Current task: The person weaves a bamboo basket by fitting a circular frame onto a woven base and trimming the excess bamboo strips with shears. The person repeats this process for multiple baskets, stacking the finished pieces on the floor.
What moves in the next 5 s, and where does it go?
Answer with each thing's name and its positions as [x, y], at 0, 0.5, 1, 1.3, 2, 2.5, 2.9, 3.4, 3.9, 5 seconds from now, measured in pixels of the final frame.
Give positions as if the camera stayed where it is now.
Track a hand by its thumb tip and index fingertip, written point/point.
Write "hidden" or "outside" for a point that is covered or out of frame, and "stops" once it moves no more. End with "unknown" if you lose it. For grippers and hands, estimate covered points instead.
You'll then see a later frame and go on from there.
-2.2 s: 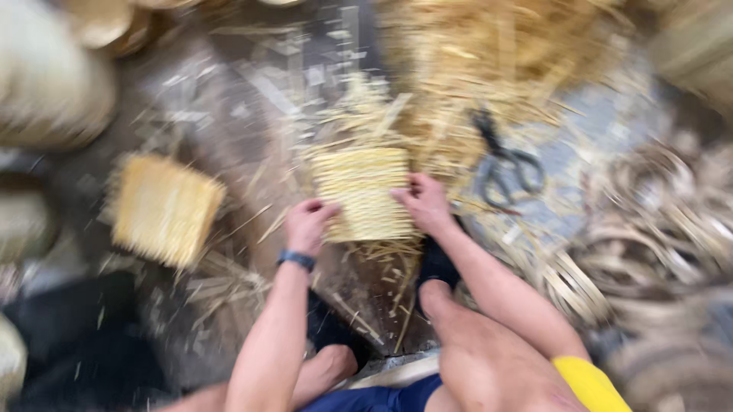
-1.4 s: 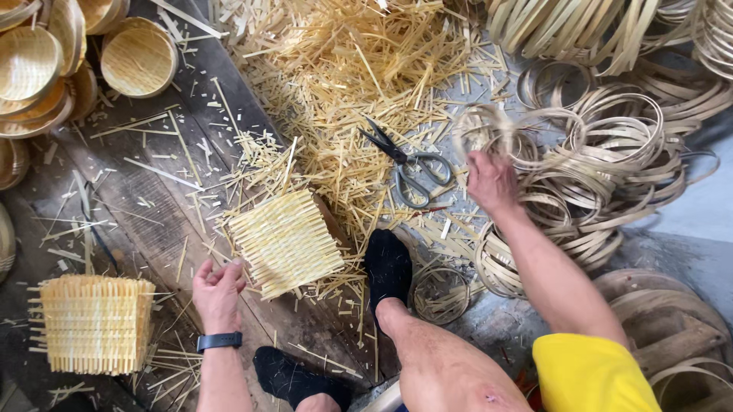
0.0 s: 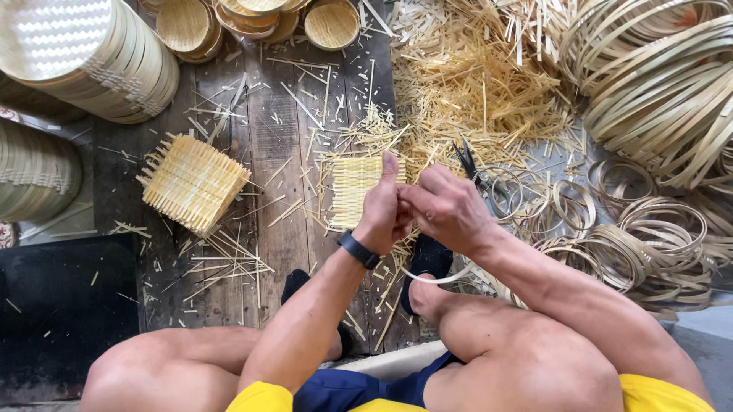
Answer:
woven bamboo mat: [361, 190] [361, 190] [361, 190] [361, 190] [361, 190] [361, 190] [361, 190] [376, 188] [376, 191] [364, 187]
bamboo ring: [435, 246] [396, 192] [387, 198] [372, 188] [370, 201] [371, 204] [372, 203] [379, 207] [379, 207] [355, 207]
left hand: [384, 155]/[395, 204] [353, 148]/[365, 158] [357, 161]/[356, 179] [338, 170]/[338, 172] [345, 201]/[339, 197] [348, 202]/[343, 196] [349, 203]/[342, 197] [382, 174]/[380, 167] [379, 174]/[375, 182] [362, 242]/[359, 224]
right hand: [410, 202]/[405, 192] [438, 141]/[424, 165] [407, 155]/[429, 176] [403, 183]/[406, 180] [394, 193]/[399, 189] [394, 195]/[400, 191] [395, 194]/[401, 189] [369, 223]/[367, 241] [391, 191]/[399, 202] [478, 230]/[481, 223]

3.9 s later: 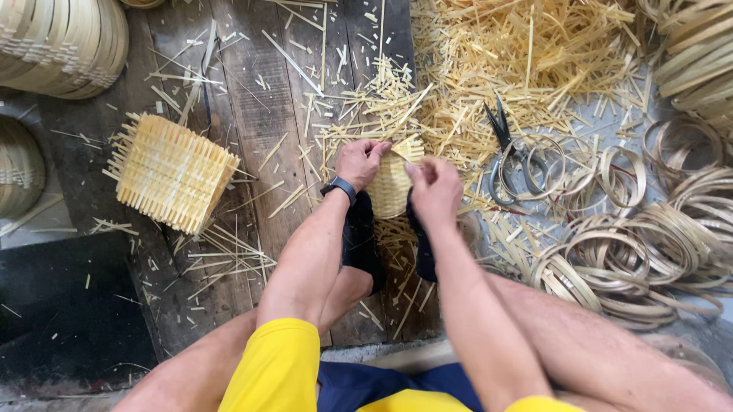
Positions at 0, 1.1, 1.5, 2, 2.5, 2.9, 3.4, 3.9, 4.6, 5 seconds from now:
woven bamboo mat: [392, 177] [384, 172] [390, 161] [404, 149] stops
bamboo ring: [392, 185] [364, 181] [365, 184] [385, 181] [394, 176] stops
grey-handled shears: [508, 152] [508, 152] [508, 152] [503, 171] [452, 176] [451, 170] [454, 170] [453, 174] [450, 167] [451, 167]
round wooden mold with knob: hidden [360, 180] [364, 185] [385, 183] [396, 178] [397, 182] [398, 183] [396, 184] stops
left hand: [390, 140]/[385, 147] [372, 217]/[369, 199] [383, 190]/[365, 158] [395, 202]/[379, 163] [414, 196]/[391, 161] [408, 202]/[399, 162] [403, 203]/[399, 165] [392, 205]/[401, 165] [401, 204]/[414, 178] [406, 203]/[405, 164]
right hand: [406, 163]/[415, 174] [501, 197]/[504, 187] [526, 185]/[537, 171] [490, 210]/[506, 194] [452, 194]/[478, 178] [457, 187]/[478, 171] [461, 183]/[477, 168] [464, 185]/[477, 173] [455, 184]/[479, 166] [457, 183]/[480, 169]

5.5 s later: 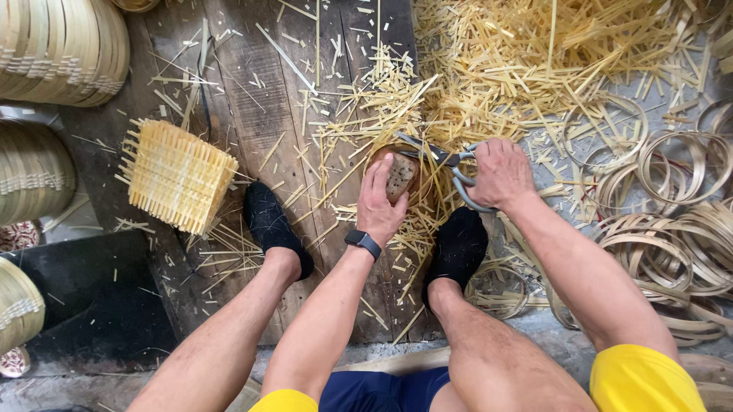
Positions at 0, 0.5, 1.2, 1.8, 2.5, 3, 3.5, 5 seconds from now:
woven bamboo mat: [401, 151] hidden hidden hidden hidden hidden [402, 181] hidden
bamboo ring: [400, 174] [397, 176] [400, 179] [400, 178] [407, 193] [397, 186] [402, 177] hidden
grey-handled shears: [454, 160] [456, 162] [460, 163] [521, 141] stops
round wooden mold with knob: [399, 175] [397, 177] [400, 180] [399, 180] [408, 201] [398, 186] [420, 191] [398, 173]
left hand: [404, 195]/[388, 155] [389, 197]/[404, 160] [410, 206]/[425, 182] [375, 156]/[366, 154] [389, 164]/[388, 159] [377, 195]/[387, 198] [393, 177]/[394, 171] [230, 180]/[198, 163]
right hand: [470, 177]/[492, 156] [476, 173]/[492, 164] [474, 181]/[502, 162] [506, 174]/[552, 152] [431, 175]/[433, 174] [419, 188]/[422, 196] [410, 205]/[431, 185] [428, 185]/[423, 187]

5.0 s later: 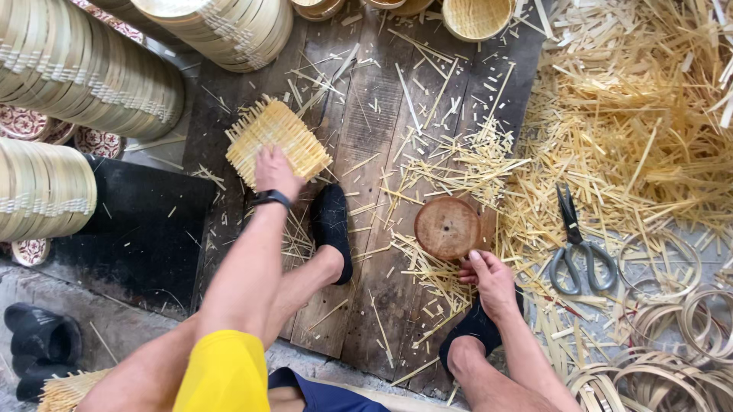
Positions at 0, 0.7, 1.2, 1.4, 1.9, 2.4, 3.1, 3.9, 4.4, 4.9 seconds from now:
woven bamboo mat: [276, 147] [446, 228] [437, 227] [430, 225] [449, 224] stops
bamboo ring: hidden hidden hidden hidden [612, 234] [509, 290] [479, 301] [455, 237] [442, 224] [439, 220]
left hand: [300, 173]/[283, 148] [431, 270]/[448, 255] [401, 222]/[393, 211] [397, 221]/[389, 211] [406, 192]/[398, 180] [491, 223]/[497, 237] [464, 186]/[462, 232] [434, 182]/[433, 197] [415, 207]/[413, 199] [414, 204]/[409, 199]
right hand: [472, 249]/[465, 249] [473, 237]/[474, 231] [458, 238]/[465, 231] [515, 232]/[526, 231] [606, 273]/[605, 270] [521, 270]/[536, 237] [483, 244]/[487, 232] [501, 222]/[492, 237] [474, 227]/[481, 219] [473, 221]/[479, 216]

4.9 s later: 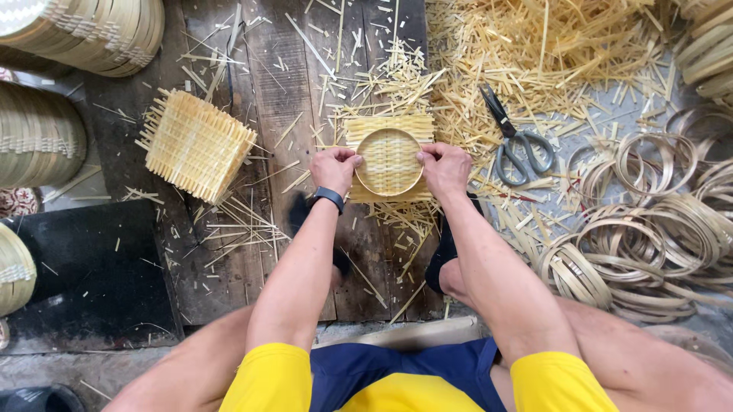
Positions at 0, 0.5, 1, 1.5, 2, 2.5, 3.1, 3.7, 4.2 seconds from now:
woven bamboo mat: [389, 158] [389, 158] [389, 158] [399, 150] [396, 153] [395, 131] [399, 119] [404, 125] [403, 127]
grey-handled shears: [511, 135] [511, 135] [511, 135] [511, 135] [511, 135] [511, 135] [503, 146] [462, 164] [465, 159]
round wooden mold with knob: hidden hidden hidden hidden hidden [392, 145] [399, 159] stops
left hand: [360, 155]/[354, 152] [364, 154]/[357, 149] [367, 149]/[360, 142] [398, 127]/[401, 127] [400, 131]/[396, 135] [384, 173]/[391, 170] [413, 180]/[393, 140] [415, 178]/[385, 141] [407, 180]/[400, 140]
right hand: [419, 151]/[423, 145] [418, 150]/[423, 143] [413, 147]/[423, 154] [384, 191]/[386, 202] [407, 142]/[413, 151] [578, 137]/[588, 133] [496, 189]/[509, 169] [474, 184]/[490, 170] [477, 171]/[491, 162]

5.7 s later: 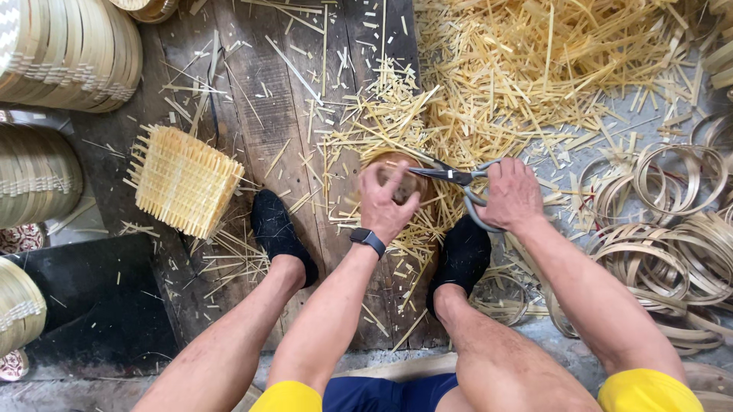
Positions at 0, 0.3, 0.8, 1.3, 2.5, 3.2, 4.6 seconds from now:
woven bamboo mat: [395, 158] [394, 157] [396, 160] [395, 162] hidden hidden [365, 159]
bamboo ring: [394, 182] [395, 186] [398, 188] [397, 190] [400, 192] [408, 205] [365, 161]
grey-handled shears: [463, 179] [460, 176] [461, 175] [448, 176] [491, 160] [529, 145] [529, 145]
round wooden mold with knob: [396, 183] [397, 187] [399, 189] [399, 193] [400, 194] [404, 210] [438, 192]
left hand: [416, 197]/[408, 162] [414, 207]/[391, 167] [415, 206]/[396, 166] [399, 213]/[406, 179] [408, 216]/[412, 188] [395, 173]/[394, 169] [331, 130]/[338, 132]
right hand: [467, 197]/[493, 178] [477, 189]/[490, 175] [471, 190]/[492, 175] [463, 193]/[486, 170] [502, 177]/[522, 177] [428, 189]/[429, 190] [455, 201]/[447, 187]

